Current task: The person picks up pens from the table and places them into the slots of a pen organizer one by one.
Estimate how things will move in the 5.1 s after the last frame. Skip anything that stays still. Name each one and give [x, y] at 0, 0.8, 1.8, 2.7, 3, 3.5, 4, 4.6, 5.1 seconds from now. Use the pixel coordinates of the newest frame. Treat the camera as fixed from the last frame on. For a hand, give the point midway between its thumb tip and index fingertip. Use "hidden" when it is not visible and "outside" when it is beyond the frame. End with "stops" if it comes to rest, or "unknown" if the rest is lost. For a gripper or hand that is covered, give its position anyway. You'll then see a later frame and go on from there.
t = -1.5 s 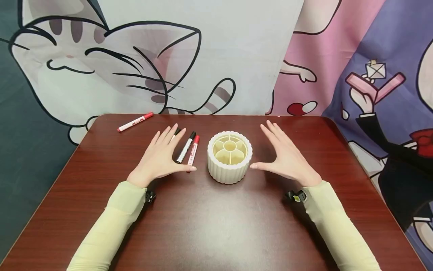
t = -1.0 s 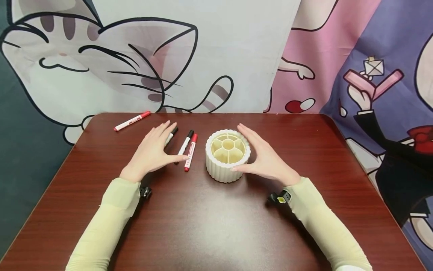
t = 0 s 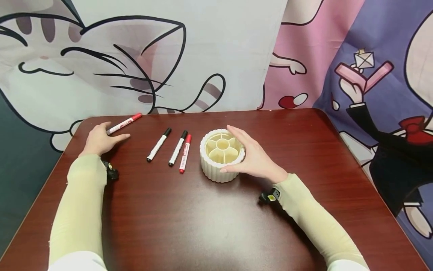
white marker with red cap: [124, 123] [126, 125] [144, 115] [163, 125] [170, 126] [186, 119] [204, 124] [210, 137] [212, 137]
left hand: [117, 128] [114, 133] [129, 117] [150, 113] [159, 108] [179, 99] [200, 106] [208, 121] [179, 120]

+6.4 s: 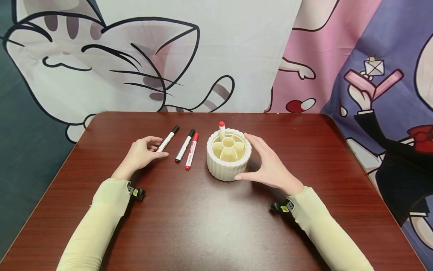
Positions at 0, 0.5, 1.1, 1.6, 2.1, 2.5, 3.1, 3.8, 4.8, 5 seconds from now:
white marker with black cap: [167, 141] [169, 141] [169, 138] [169, 131] [172, 118] [175, 112] [185, 115] [203, 119] [215, 132] [216, 134]
left hand: [163, 147] [161, 149] [160, 146] [158, 135] [160, 123] [161, 117] [169, 107] [192, 107] [211, 125] [212, 127]

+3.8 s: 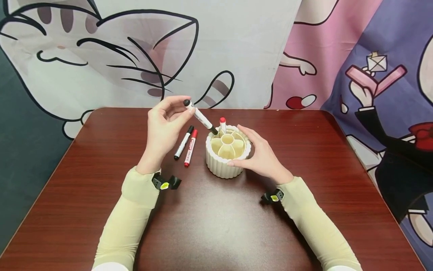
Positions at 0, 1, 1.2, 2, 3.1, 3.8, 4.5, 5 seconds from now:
white marker with black cap: [202, 117] [215, 131] [215, 133] [228, 127] stops
white marker with black cap: [184, 143] hidden hidden hidden [185, 142] [186, 141] [179, 132] [175, 120]
left hand: [191, 104] [210, 122] [211, 124] [207, 126] [180, 149] [175, 151] [169, 136] [158, 116]

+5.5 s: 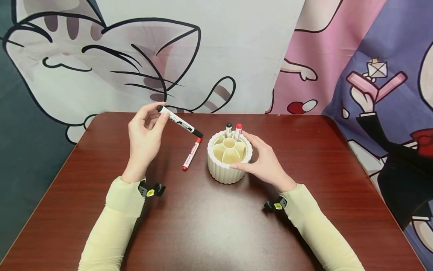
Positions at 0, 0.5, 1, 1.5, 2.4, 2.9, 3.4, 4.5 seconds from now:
white marker with black cap: [180, 122] [188, 123] [196, 122] [206, 123] [218, 132] [221, 136] [232, 133] [232, 133]
left hand: [164, 107] [173, 106] [183, 104] [195, 106] [210, 115] [217, 123] [215, 126] [193, 153]
right hand: [236, 148] [236, 148] [236, 148] [236, 148] [237, 148] [237, 148] [237, 148] [246, 153]

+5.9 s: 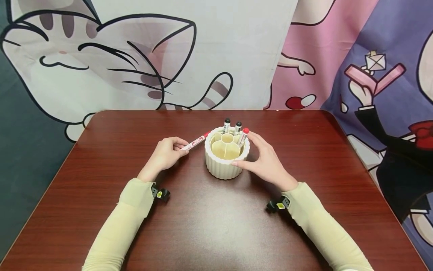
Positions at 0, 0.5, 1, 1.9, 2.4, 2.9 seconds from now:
white marker with red cap: [194, 143] [191, 128] [183, 121] [191, 119] [202, 127] [208, 130]
left hand: [187, 149] [182, 130] [174, 112] [188, 108] [206, 117] [214, 122]

